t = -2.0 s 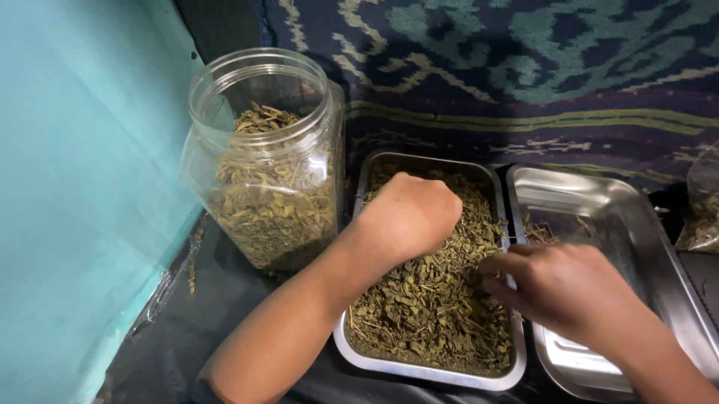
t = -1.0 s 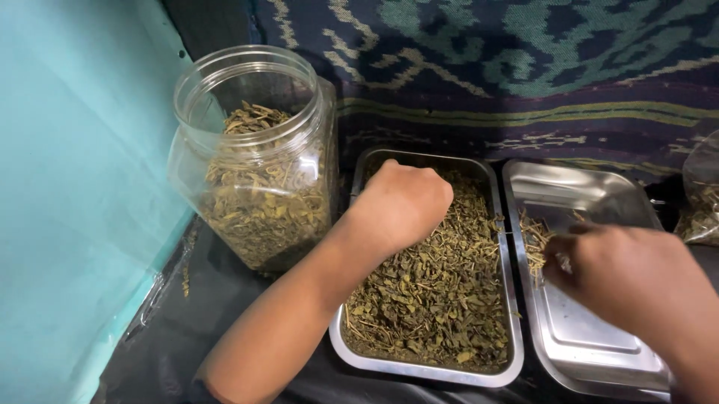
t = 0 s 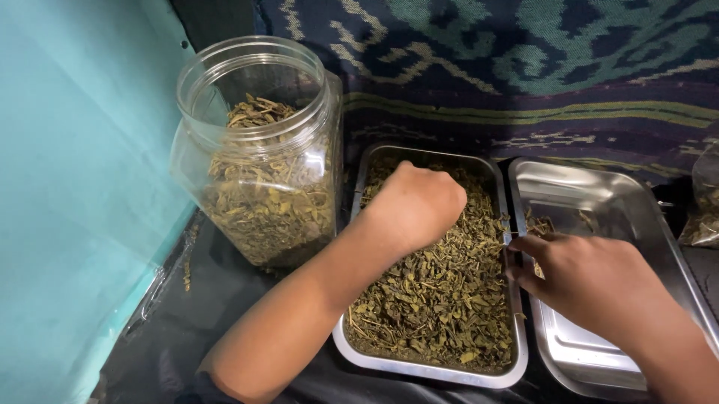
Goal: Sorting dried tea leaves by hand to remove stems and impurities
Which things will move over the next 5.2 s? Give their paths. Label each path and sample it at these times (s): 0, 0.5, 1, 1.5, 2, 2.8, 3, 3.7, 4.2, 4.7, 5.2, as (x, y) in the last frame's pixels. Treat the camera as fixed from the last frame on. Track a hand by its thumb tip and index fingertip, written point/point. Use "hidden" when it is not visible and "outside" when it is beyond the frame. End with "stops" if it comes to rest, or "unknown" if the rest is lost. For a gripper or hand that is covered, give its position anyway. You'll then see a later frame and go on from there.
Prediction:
left hand: (424, 206)/(434, 222) (420, 203)/(427, 222) (426, 204)/(429, 223) (424, 204)/(427, 226) (437, 211)/(442, 222) (473, 237)/(475, 241) (476, 240)/(472, 235) (430, 203)/(437, 222) (433, 204)/(440, 221) stops
right hand: (514, 270)/(516, 251) (500, 262)/(501, 241) (492, 265)/(508, 260) (497, 247)/(499, 245) (493, 257)/(494, 239) (491, 254)/(492, 242) (485, 255)/(489, 241) (475, 274)/(479, 258) (490, 263)/(482, 255) (489, 252)/(491, 245) (494, 244)/(494, 239)

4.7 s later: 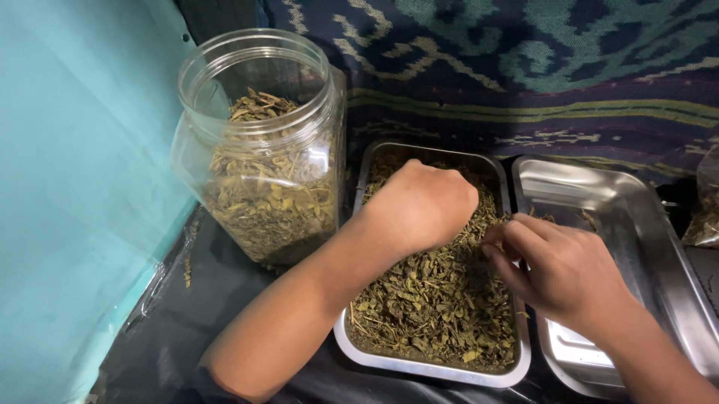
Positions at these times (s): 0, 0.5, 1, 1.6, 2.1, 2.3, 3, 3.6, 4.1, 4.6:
left hand: (438, 207)/(445, 221) (438, 206)/(446, 218) (432, 203)/(439, 223) (454, 215)/(456, 228) (498, 239)/(478, 225) (490, 223)/(470, 225) (498, 224)/(486, 224) (472, 199)/(466, 212) (475, 193)/(457, 200) (243, 54)/(265, 57)
right hand: (492, 252)/(494, 244) (498, 244)/(498, 238) (554, 236)/(559, 234) (485, 267)/(482, 253) (502, 238)/(505, 230) (505, 239)/(509, 232) (504, 243)/(514, 232) (487, 281)/(485, 274) (487, 284)/(486, 278) (512, 279)/(517, 268)

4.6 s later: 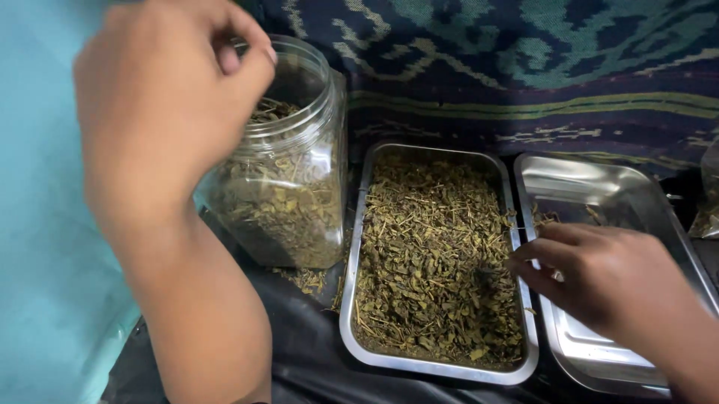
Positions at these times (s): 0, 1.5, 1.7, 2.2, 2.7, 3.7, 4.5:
left hand: (244, 60)/(265, 63) (438, 188)/(443, 206) (427, 194)/(433, 213) (477, 224)/(475, 242) (429, 190)/(437, 211) (454, 207)/(457, 217) (531, 232)/(520, 237)
right hand: (517, 276)/(522, 266) (498, 284)/(495, 261) (502, 285)/(498, 259) (507, 256)/(518, 246) (544, 252)/(574, 265) (501, 290)/(517, 270) (524, 249)/(545, 268)

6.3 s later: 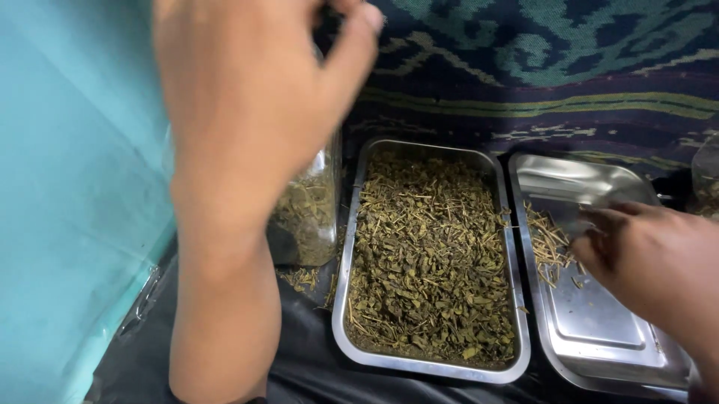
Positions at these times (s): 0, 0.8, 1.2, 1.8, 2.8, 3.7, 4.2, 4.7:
left hand: (395, 17)/(364, 25) (429, 255)/(440, 230) (431, 279)/(435, 239) (427, 250)/(438, 233) (453, 232)/(452, 222) (453, 236)/(457, 234) (466, 222)/(452, 225) (452, 196)/(431, 198)
right hand: (578, 235)/(584, 226) (472, 303)/(476, 286) stops

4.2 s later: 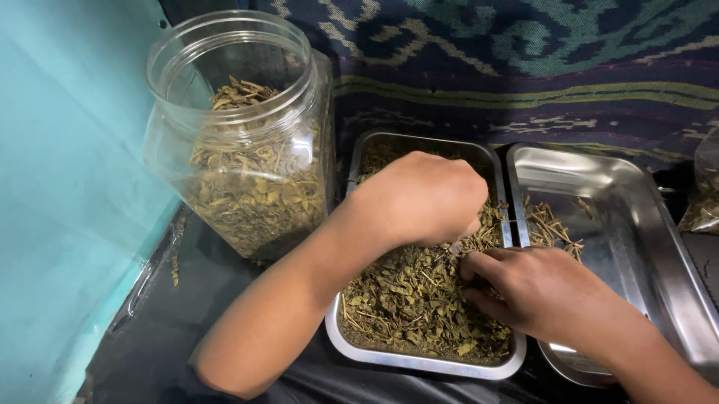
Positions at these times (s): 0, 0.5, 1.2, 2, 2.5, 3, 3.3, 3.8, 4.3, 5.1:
left hand: (462, 216)/(448, 220) (448, 190)/(425, 192) (470, 191)/(457, 187) (330, 46)/(323, 26) (471, 155)/(461, 130) (450, 152)/(455, 163) (408, 171)/(417, 180) (429, 180)/(412, 179) (459, 173)/(431, 184) (454, 143)/(430, 162)

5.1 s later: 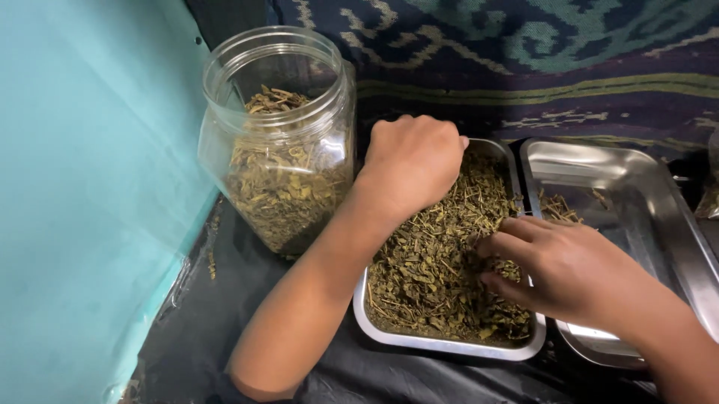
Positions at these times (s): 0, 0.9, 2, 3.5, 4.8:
left hand: (465, 140)/(443, 159) (483, 111)/(472, 110) (491, 116)/(469, 123) (445, 270)/(445, 265) (415, 152)/(414, 164)
right hand: (484, 283)/(485, 258) (406, 250)/(413, 229) (387, 259)/(388, 253) (483, 252)/(474, 219) (485, 254)/(482, 215)

